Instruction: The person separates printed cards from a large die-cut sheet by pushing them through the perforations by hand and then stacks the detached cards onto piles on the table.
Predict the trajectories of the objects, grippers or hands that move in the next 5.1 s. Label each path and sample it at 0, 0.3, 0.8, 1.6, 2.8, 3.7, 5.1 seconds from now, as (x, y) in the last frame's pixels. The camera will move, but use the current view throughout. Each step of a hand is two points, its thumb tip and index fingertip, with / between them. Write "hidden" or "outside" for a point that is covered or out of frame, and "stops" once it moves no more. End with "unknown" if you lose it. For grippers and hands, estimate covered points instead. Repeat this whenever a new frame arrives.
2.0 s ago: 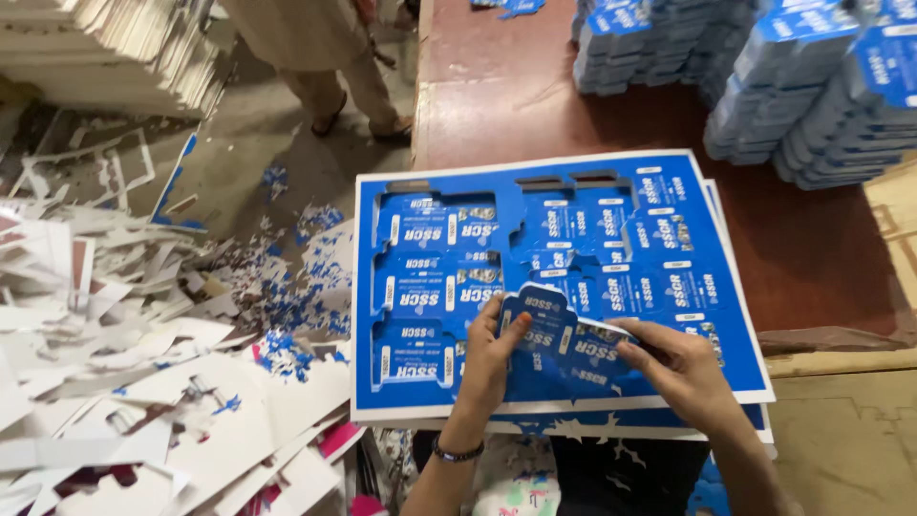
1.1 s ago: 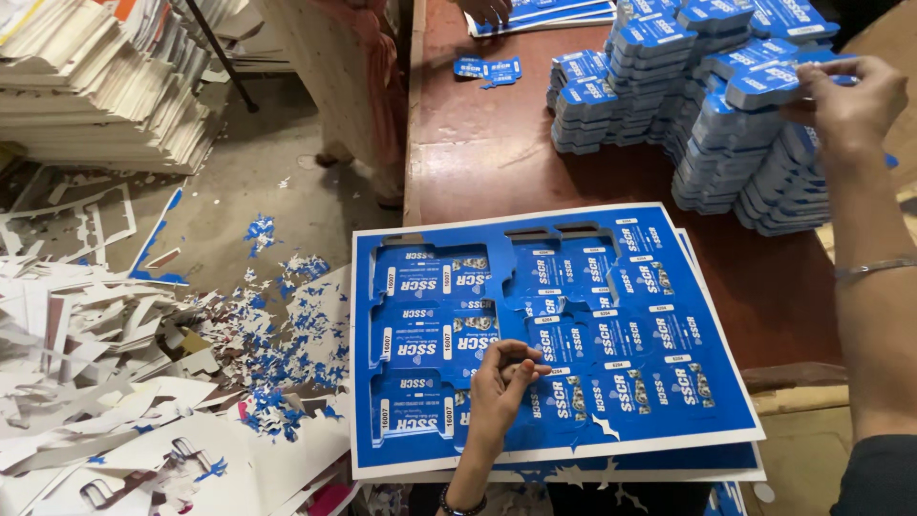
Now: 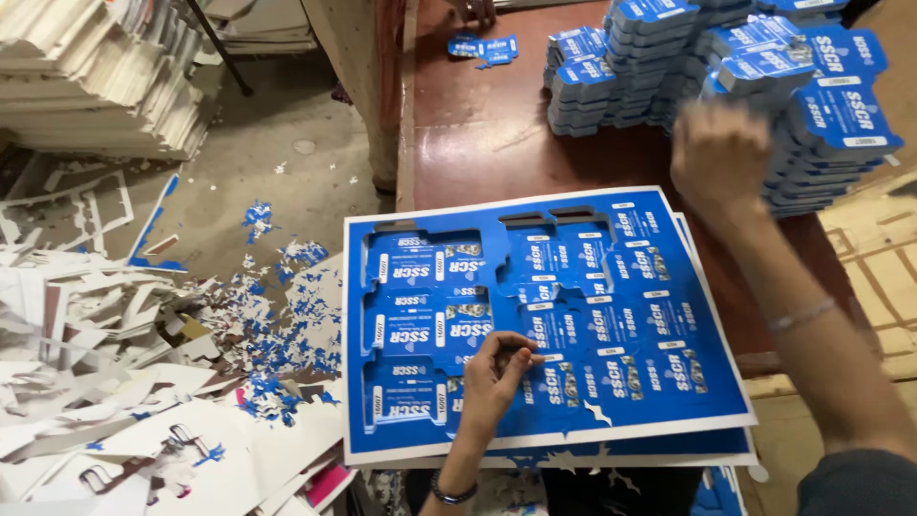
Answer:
bunch of blue printed cards: (638, 244) (638, 244) (672, 236) (654, 228) (661, 252) stops
bunch of blue printed cards: (673, 344) (673, 344) (694, 361) (687, 344) (689, 363) (693, 376) (693, 364)
bunch of blue printed cards: (612, 351) (612, 351) (629, 372) (625, 356) (621, 363) (625, 378) (632, 367)
left hand: (528, 346)/(530, 342) (587, 358)/(572, 331) (680, 220)/(673, 236) (652, 208)/(658, 210) (656, 237)/(666, 224) (667, 252)/(660, 220) (627, 176)/(637, 200)
right hand: (680, 129)/(693, 126) (636, 189)/(641, 188) (639, 146)/(654, 152) (698, 167)/(694, 209) (652, 145)/(654, 190) (650, 166)/(654, 166) (649, 192)/(672, 224)

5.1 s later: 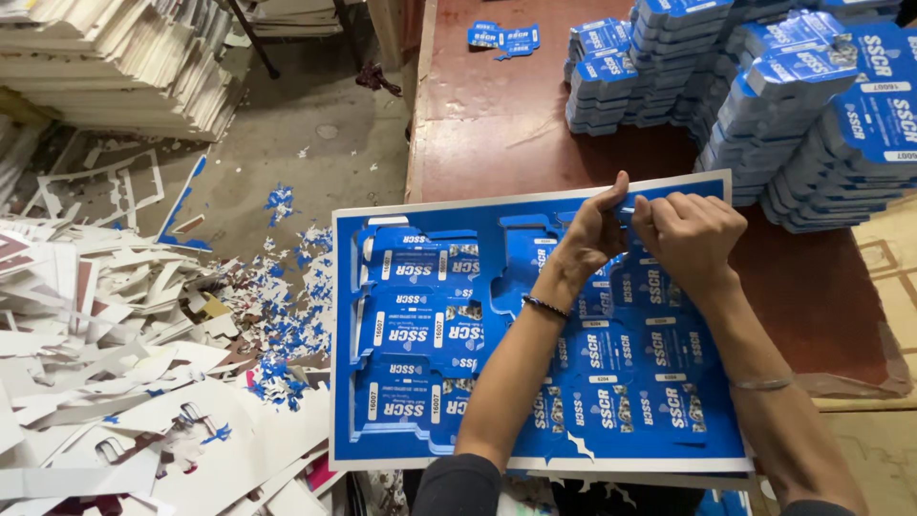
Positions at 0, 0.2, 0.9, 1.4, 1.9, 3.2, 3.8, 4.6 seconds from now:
large blue die-cut sheet: (537, 327) (533, 329) (514, 320) (511, 338) (514, 338) (525, 347) stops
bunch of blue printed cards: (653, 258) (657, 262) (648, 283) (698, 259) (592, 299) (578, 382) (570, 382) (556, 414)
left hand: (619, 177)/(628, 203) (614, 179)/(641, 182) (586, 168)/(631, 208) (683, 294)/(621, 281) (670, 366)/(716, 333) (554, 403)/(539, 353) (549, 404)/(524, 359) (556, 427)/(542, 392)
right hand: (636, 197)/(659, 231) (620, 209)/(658, 218) (647, 301)/(648, 287) (708, 263)/(730, 265) (653, 302)/(698, 293) (611, 399)/(630, 356) (595, 397)/(601, 375) (658, 440)/(644, 434)

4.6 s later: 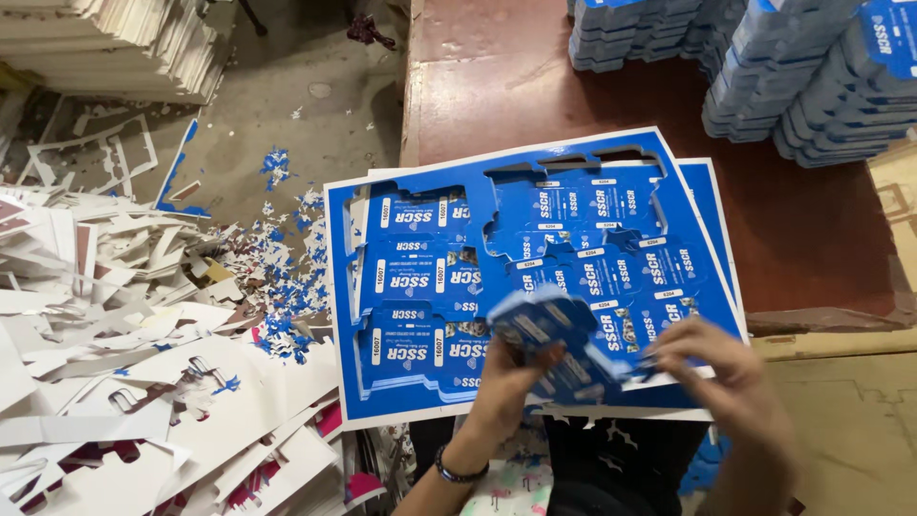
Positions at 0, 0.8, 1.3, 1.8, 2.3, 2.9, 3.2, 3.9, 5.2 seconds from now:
bunch of blue printed cards: (559, 341) (588, 308) (592, 309) (599, 284) (619, 227) outside outside outside outside
left hand: (558, 353)/(544, 322) (536, 344)/(540, 290) (550, 314)/(537, 300) (557, 274)/(556, 251) (594, 267)/(577, 252) (538, 283)/(532, 265) (536, 281)/(532, 264) (539, 283)/(534, 269) (546, 284)/(538, 266)
right hand: (659, 359)/(646, 356) (613, 329)/(652, 269) (640, 319)/(640, 282) (684, 319)/(693, 248) (603, 304)/(601, 277) outside outside outside (675, 179)/(681, 164)

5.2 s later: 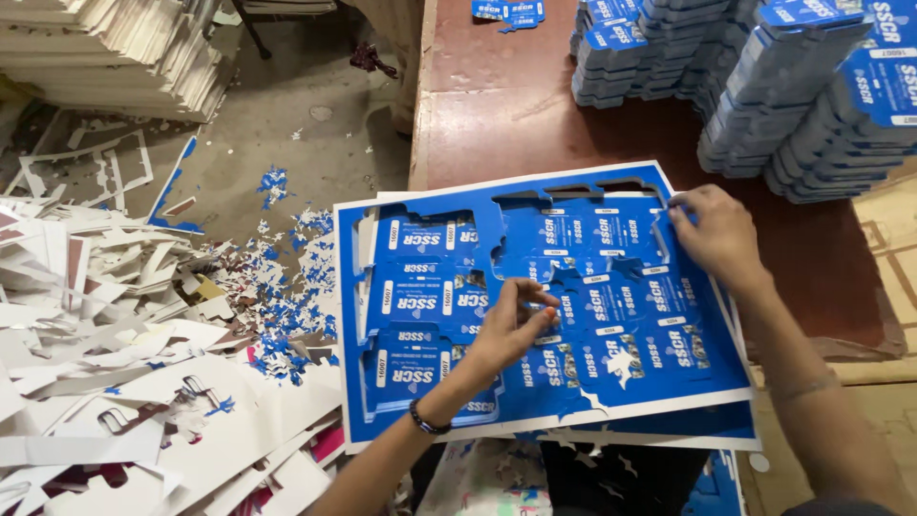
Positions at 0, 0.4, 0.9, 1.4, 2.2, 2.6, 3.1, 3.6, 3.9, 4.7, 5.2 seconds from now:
large blue die-cut sheet: (533, 301) (523, 311) (527, 297) (514, 293) (512, 301) (525, 311) (526, 300) stops
bunch of blue printed cards: (671, 320) (670, 326) (669, 319) (662, 315) (671, 307) (676, 316) (642, 345) (717, 426) (683, 412) (678, 324) (604, 315)
bunch of blue printed cards: (609, 330) (609, 340) (602, 331) (596, 332) (606, 321) (610, 334) (602, 347) (607, 350) (609, 344) stops
left hand: (549, 308)/(541, 290) (665, 287)/(647, 240) (691, 294)/(633, 245) (697, 297)/(640, 279) (637, 222)/(608, 193) (622, 240)/(600, 282) (627, 251)/(602, 296) (631, 243)/(609, 277) (632, 244)/(607, 276) (595, 313)/(586, 246) (558, 326)/(548, 305)
right hand: (671, 207)/(677, 193) (646, 239)/(698, 230) (652, 216)/(696, 192) (644, 210)/(648, 196) (641, 270)/(625, 239) (646, 315)/(651, 294) (665, 352)/(681, 358) (729, 427)/(748, 420) (688, 431)/(689, 412) (711, 314)/(708, 323) (639, 325)/(644, 302)

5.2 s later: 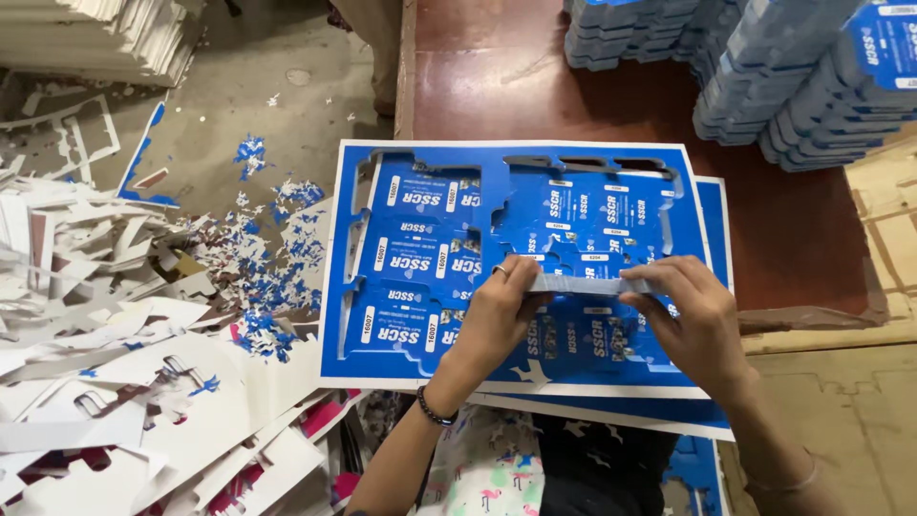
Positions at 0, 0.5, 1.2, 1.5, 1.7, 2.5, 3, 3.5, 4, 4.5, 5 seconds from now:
bunch of blue printed cards: (590, 284) (597, 306) (554, 245) (554, 233) (571, 190) (651, 162) (662, 77) (661, 81) (665, 77) (669, 76) (669, 92)
left hand: (543, 295)/(533, 275) (537, 306)/(547, 296) (535, 267)/(527, 255) (555, 270)/(543, 252) (574, 222)/(565, 213) (625, 129)/(639, 104) (642, 69)/(623, 99) (629, 91)/(619, 86) (635, 106)/(616, 98) (638, 116)/(622, 90) (485, 174)/(487, 173)
right hand: (625, 294)/(632, 270) (641, 251)/(628, 275) (591, 285)/(585, 244) (569, 269)/(582, 217) (601, 229)/(599, 192) (713, 182)/(679, 170) (688, 93)/(678, 99) (673, 141)/(694, 128) (682, 128)/(686, 124) (667, 136)/(675, 128) (594, 232)/(590, 225)

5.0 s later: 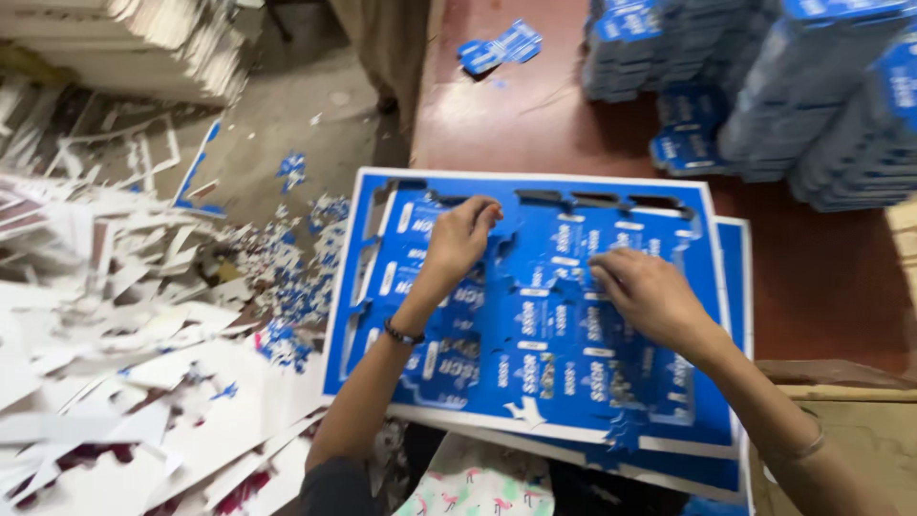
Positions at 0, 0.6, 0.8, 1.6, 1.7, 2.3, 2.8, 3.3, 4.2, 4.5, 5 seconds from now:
large blue die-cut sheet: (530, 304) (507, 312) (505, 307) (515, 306) (510, 299) (510, 294) (509, 310) stops
bunch of blue printed cards: (599, 351) (586, 349) (585, 342) (597, 344) (594, 337) (672, 419) (734, 363) (531, 288) (534, 300) (540, 312) (547, 325)
left hand: (491, 210)/(495, 208) (528, 278)/(493, 251) (542, 253)/(535, 265) (554, 260)/(547, 289) (574, 274)/(548, 302) (559, 255)/(544, 281) (571, 284)/(559, 242) (509, 325)/(509, 316) (529, 348)/(521, 327) (535, 341)/(532, 338) (552, 335)/(545, 334)
right hand: (595, 273)/(593, 265) (541, 282)/(566, 275) (537, 281)/(562, 269) (552, 295)/(579, 292) (555, 296)/(574, 280) (717, 402)/(744, 403) (790, 282)/(794, 286) (508, 259)/(520, 282) (515, 281)/(539, 258) (533, 267)/(545, 262) (570, 268)/(568, 277)

